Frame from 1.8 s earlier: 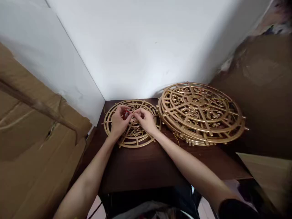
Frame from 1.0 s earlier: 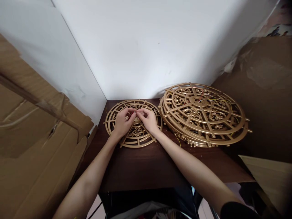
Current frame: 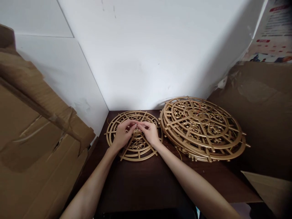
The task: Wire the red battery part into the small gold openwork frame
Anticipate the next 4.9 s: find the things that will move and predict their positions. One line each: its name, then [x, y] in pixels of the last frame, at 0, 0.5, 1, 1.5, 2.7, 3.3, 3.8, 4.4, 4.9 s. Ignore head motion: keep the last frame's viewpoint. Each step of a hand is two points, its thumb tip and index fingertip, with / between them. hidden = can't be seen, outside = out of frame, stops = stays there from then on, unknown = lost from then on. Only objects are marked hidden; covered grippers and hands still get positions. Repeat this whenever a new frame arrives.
red cylindrical battery part: [130, 128] [128, 128] [126, 137] [132, 124] [133, 129] [133, 129] [132, 128] [132, 127] [133, 125]
left hand: [136, 125]/[139, 123] [136, 125]/[137, 124] [131, 122]/[131, 121] [136, 115]/[135, 116] [135, 118]/[135, 119] stops
right hand: [137, 125]/[135, 124] [137, 126]/[136, 125] [137, 126]/[137, 126] [134, 128]/[135, 130] [133, 136]/[133, 135] [134, 136]/[133, 135] [133, 135]/[131, 133] [132, 136]/[131, 135] [132, 136]/[131, 136]

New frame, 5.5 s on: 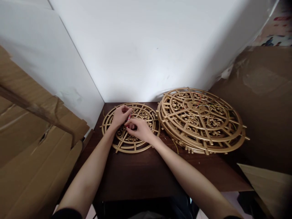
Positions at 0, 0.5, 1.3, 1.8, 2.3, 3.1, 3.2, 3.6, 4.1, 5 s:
left hand: [133, 110]/[130, 112] [132, 110]/[129, 112] [132, 109]/[129, 112] [131, 110]/[128, 112] [130, 109]/[128, 112] [131, 108]/[128, 111] [131, 108]/[128, 111] [132, 108]/[129, 111] [132, 108]/[129, 109] [134, 118]/[135, 117]
right hand: [129, 129]/[126, 128] [129, 129]/[126, 127] [129, 129]/[126, 126] [129, 130]/[126, 127] [130, 130]/[126, 127] [131, 123]/[130, 121] [133, 119]/[133, 117] [135, 117]/[137, 110] [134, 124]/[129, 116] [135, 117]/[132, 117]

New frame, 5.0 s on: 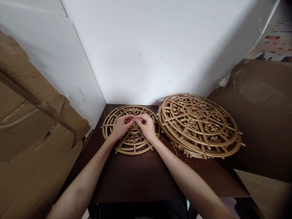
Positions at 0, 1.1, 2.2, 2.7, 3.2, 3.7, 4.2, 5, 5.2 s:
red cylindrical battery part: [128, 121] [128, 122] [127, 120] [124, 126] [124, 127] [124, 127] [128, 123] stops
right hand: [136, 119]/[133, 119] [135, 120]/[133, 119] [139, 118]/[138, 114] [135, 123]/[133, 123] [135, 122]/[133, 123] [136, 121]/[135, 123] [139, 119]/[137, 120] stops

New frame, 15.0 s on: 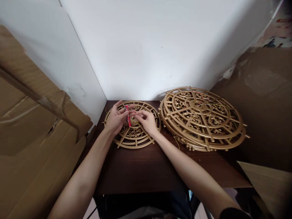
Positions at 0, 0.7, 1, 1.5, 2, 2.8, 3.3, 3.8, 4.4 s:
red cylindrical battery part: [128, 116] [130, 119] [130, 119] [131, 121] [131, 121] [132, 124] stops
left hand: [131, 111]/[123, 102] [135, 115]/[128, 106] [136, 115]/[131, 108] [136, 116]/[133, 110] [137, 116]/[133, 110] [139, 117]/[138, 113] stops

